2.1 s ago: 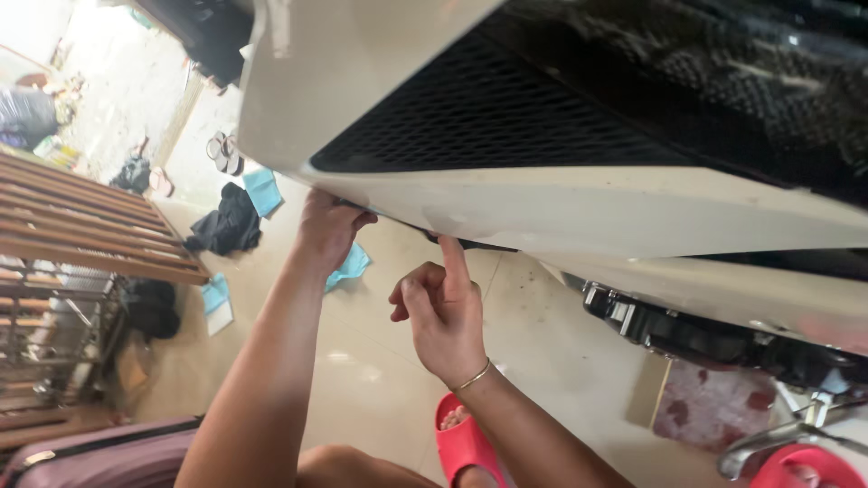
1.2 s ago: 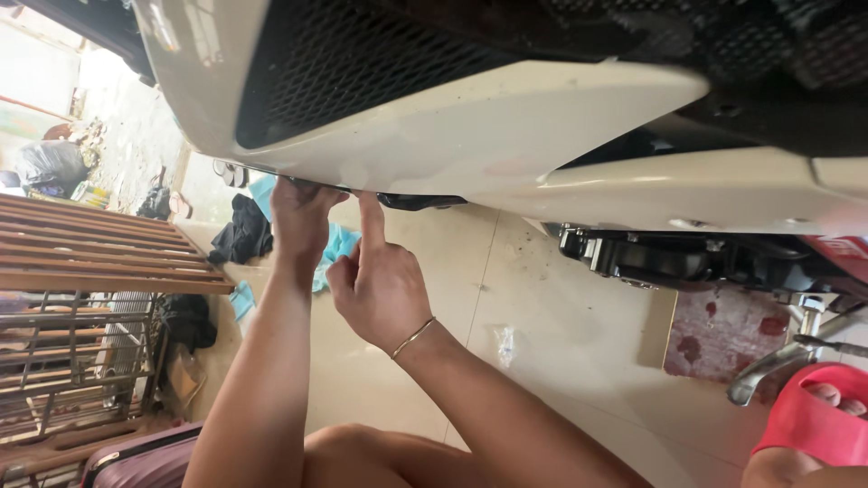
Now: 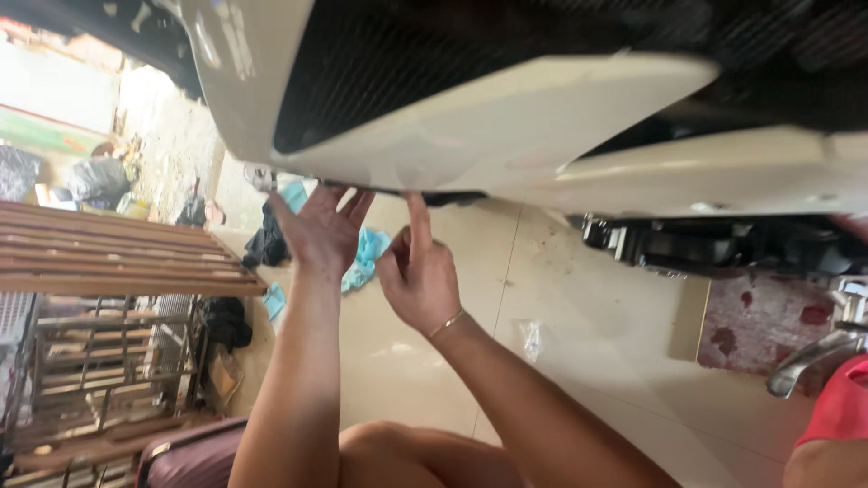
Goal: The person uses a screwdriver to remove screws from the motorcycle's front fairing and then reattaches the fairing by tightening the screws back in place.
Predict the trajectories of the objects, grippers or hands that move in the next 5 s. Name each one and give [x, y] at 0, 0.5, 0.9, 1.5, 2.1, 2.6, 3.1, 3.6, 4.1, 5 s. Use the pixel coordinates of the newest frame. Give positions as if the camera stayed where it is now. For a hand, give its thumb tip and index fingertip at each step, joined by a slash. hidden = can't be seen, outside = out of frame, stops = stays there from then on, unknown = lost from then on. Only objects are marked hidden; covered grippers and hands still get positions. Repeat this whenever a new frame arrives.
metal hex key and small yellow-black screwdriver: [290, 225] [304, 205] [330, 228] [374, 229] hidden hidden hidden hidden hidden hidden
left hand: [263, 195]/[341, 167] [322, 180]/[337, 177] [340, 196]/[349, 182] [364, 193]/[367, 179] [369, 186]/[368, 175] [370, 180]/[364, 176] [374, 177]/[365, 168] [373, 180]/[369, 175] [351, 172]/[354, 165] [362, 175]/[355, 165]

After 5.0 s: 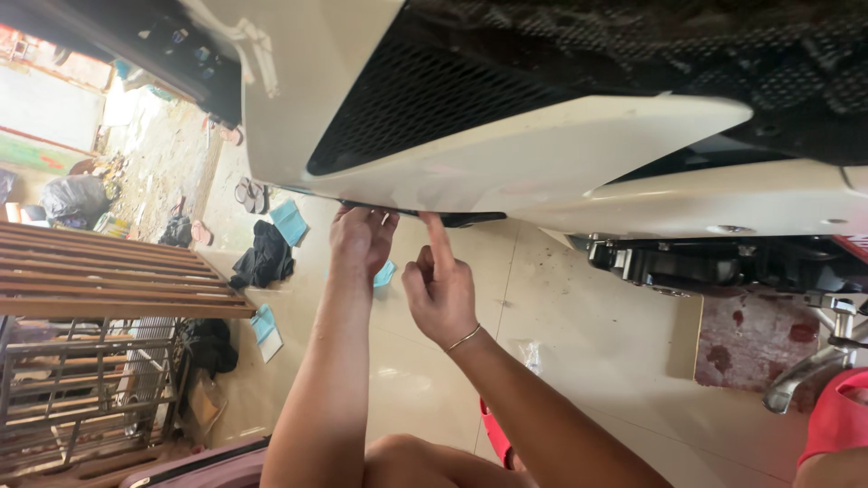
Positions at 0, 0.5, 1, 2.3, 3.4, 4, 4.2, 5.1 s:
metal hex key and small yellow-black screwdriver: hidden hidden [314, 208] [370, 212] hidden [391, 222] stops
left hand: [373, 195]/[367, 186] [375, 200]/[364, 183] [326, 200]/[360, 194] [385, 213]/[381, 199] [364, 201]/[370, 192] [375, 202]/[381, 191] [377, 203]/[382, 188] [382, 212]/[376, 189]

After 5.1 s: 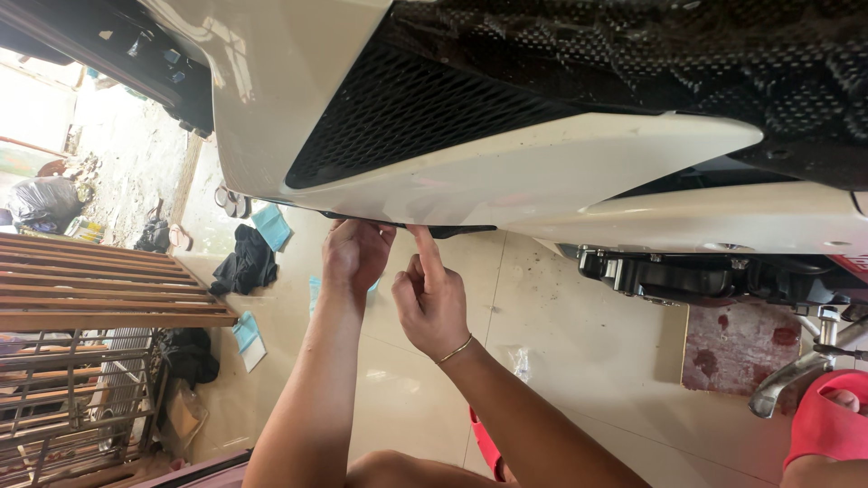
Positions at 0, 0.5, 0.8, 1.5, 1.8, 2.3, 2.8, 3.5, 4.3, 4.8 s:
metal hex key and small yellow-black screwdriver: [381, 230] [367, 227] [357, 225] [339, 221] [333, 219] [311, 242] [319, 262] [326, 243] [337, 231] [243, 232]
left hand: [367, 222]/[361, 198] [360, 213]/[354, 202] [360, 208]/[356, 202] [325, 193]/[347, 193] [331, 191]/[348, 195] [340, 206]/[352, 193] [343, 216]/[353, 198] [293, 233]/[341, 216] [336, 227]/[344, 213] [236, 224]/[244, 196]
right hand: [404, 276]/[415, 220] [406, 276]/[416, 215] [405, 277]/[415, 217] [406, 278]/[414, 220] [408, 278]/[415, 218] [405, 276]/[414, 217] [404, 274]/[415, 216] [384, 348]/[371, 302] [412, 368]/[403, 353] [409, 378]/[399, 365]

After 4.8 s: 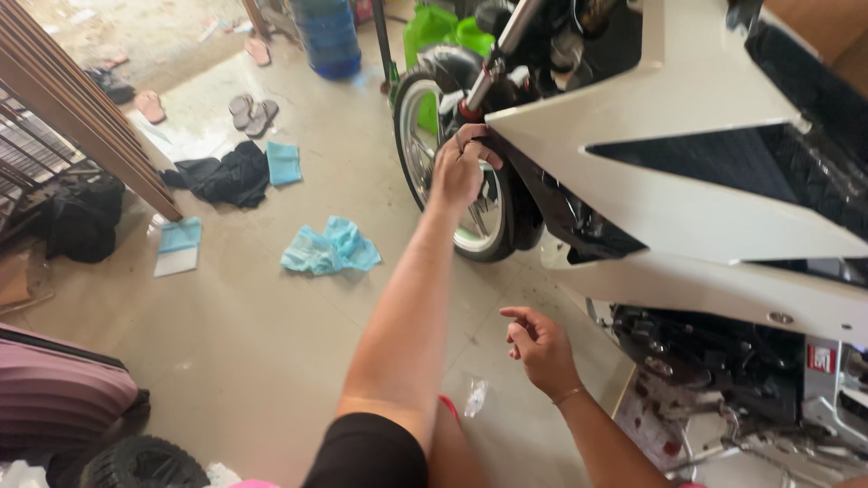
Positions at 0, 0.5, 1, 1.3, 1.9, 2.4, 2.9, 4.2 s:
metal hex key and small yellow-black screwdriver: [464, 153] [491, 176] [478, 190] [485, 179] [499, 199] [506, 196] [484, 183] [493, 176]
left hand: [473, 145]/[489, 133] [483, 122]/[495, 112] [497, 149]/[505, 147] [490, 134]/[494, 127] [500, 138]/[507, 137] [506, 133]/[515, 137] [473, 108]/[502, 117] [482, 105]/[511, 107]
right hand: [512, 326]/[500, 315] [543, 302]/[529, 291] [529, 311]/[517, 302] [539, 316]/[525, 306] [536, 318]/[523, 309] [533, 322]/[520, 313] [552, 318]/[538, 308] [543, 320]/[529, 310]

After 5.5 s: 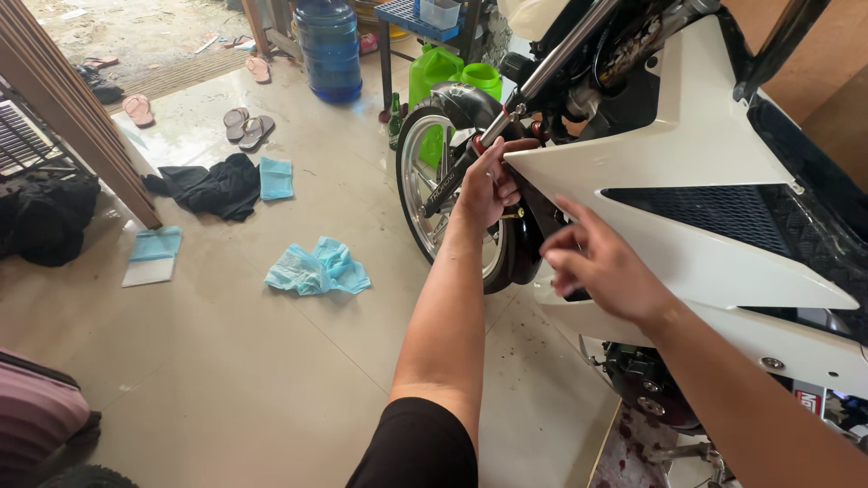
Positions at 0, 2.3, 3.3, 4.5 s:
metal hex key and small yellow-black screwdriver: [509, 211] hidden [301, 458] hidden
left hand: [499, 138]/[534, 144] [320, 221]/[328, 225] [286, 422]/[296, 414] [365, 120]/[368, 125]
right hand: [554, 257]/[560, 203] [466, 387]/[477, 368] [309, 389]/[322, 389] [405, 165]/[419, 179]

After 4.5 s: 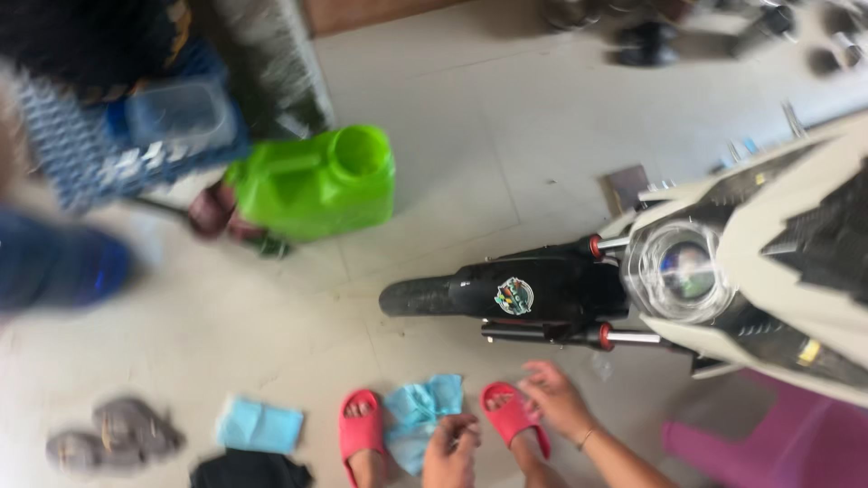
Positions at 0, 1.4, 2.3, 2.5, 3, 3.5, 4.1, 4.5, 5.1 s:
metal hex key and small yellow-black screwdriver: hidden [536, 370] [549, 367] [550, 368] [557, 370] [555, 366] [547, 364] [545, 364] [518, 366]
left hand: [473, 422]/[475, 418] [540, 395]/[536, 375] [558, 379]/[560, 346] [555, 379]/[560, 346] [558, 381]/[556, 344] [557, 376]/[559, 348] [552, 376]/[559, 347] [552, 378]/[559, 354] [535, 373]/[540, 382]
right hand: [522, 385]/[525, 367] [581, 350]/[561, 343] [647, 367]/[694, 360] [658, 365]/[701, 362] [711, 376]/[700, 371] [677, 368]/[719, 365] [615, 375]/[628, 382] [562, 373]/[565, 370] [492, 383]/[496, 366]

